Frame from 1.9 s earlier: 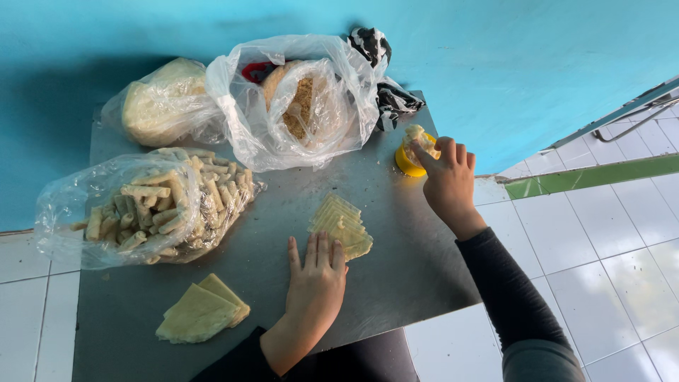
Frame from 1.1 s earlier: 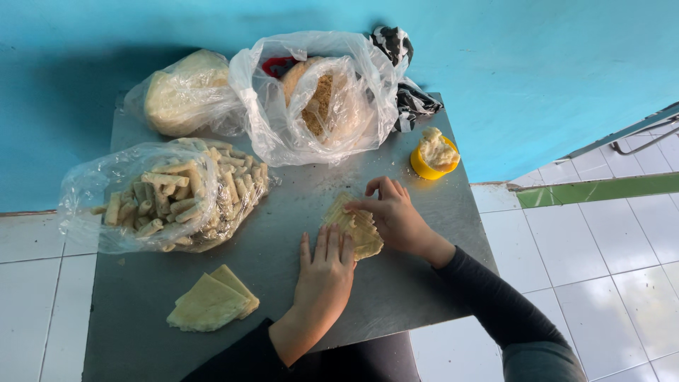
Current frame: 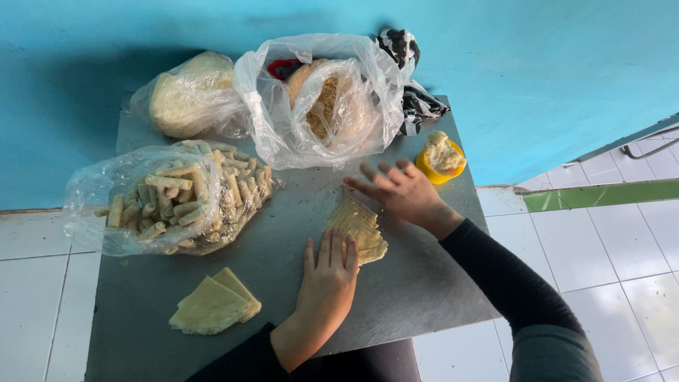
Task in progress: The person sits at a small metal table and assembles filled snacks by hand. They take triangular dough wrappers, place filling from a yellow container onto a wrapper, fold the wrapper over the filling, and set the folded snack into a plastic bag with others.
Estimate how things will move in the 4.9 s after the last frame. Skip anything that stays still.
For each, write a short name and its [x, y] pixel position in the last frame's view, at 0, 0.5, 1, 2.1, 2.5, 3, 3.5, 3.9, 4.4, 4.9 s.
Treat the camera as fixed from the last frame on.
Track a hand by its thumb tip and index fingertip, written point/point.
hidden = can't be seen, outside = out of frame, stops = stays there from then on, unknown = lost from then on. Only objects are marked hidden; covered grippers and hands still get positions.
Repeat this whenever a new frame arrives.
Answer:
left hand: [354, 267]/[348, 237] [350, 268]/[347, 237] [349, 267]/[347, 235] [345, 267]/[343, 244] [344, 267]/[343, 243] [342, 250]/[335, 247] [342, 247]/[331, 244] [340, 245]/[329, 239] [347, 243]/[339, 236] [349, 237]/[344, 230]
right hand: [377, 184]/[342, 179] [387, 241]/[361, 228] [378, 232]/[346, 226] [392, 235]/[355, 239] [387, 188]/[353, 176] [396, 234]/[357, 220] [395, 254]/[359, 244] [395, 236]/[388, 228] [341, 136]/[325, 115] [328, 133]/[313, 119]

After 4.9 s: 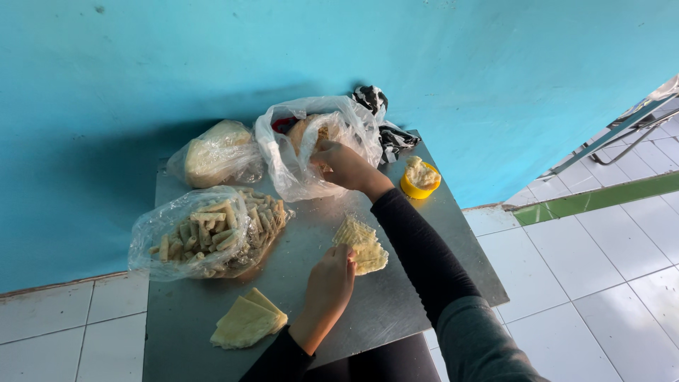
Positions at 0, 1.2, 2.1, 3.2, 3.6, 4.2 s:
left hand: [354, 261]/[349, 255] [350, 260]/[348, 249] [340, 262]/[335, 249] [358, 268]/[355, 266] [357, 280]/[357, 266] [353, 270]/[356, 266]
right hand: [323, 173]/[309, 163] [377, 149]/[365, 151] [390, 281]/[382, 275] [387, 264]/[391, 254] [380, 265]/[383, 262] [370, 278]/[367, 260]

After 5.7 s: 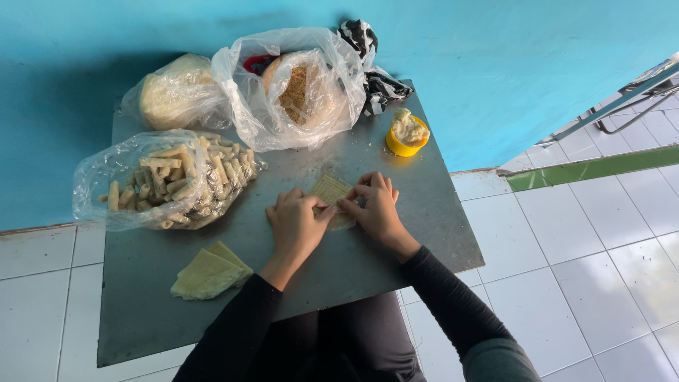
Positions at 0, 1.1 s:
left hand: [333, 209]/[324, 208] [338, 201]/[326, 194]
right hand: [342, 205]/[348, 200] [356, 169]/[363, 164]

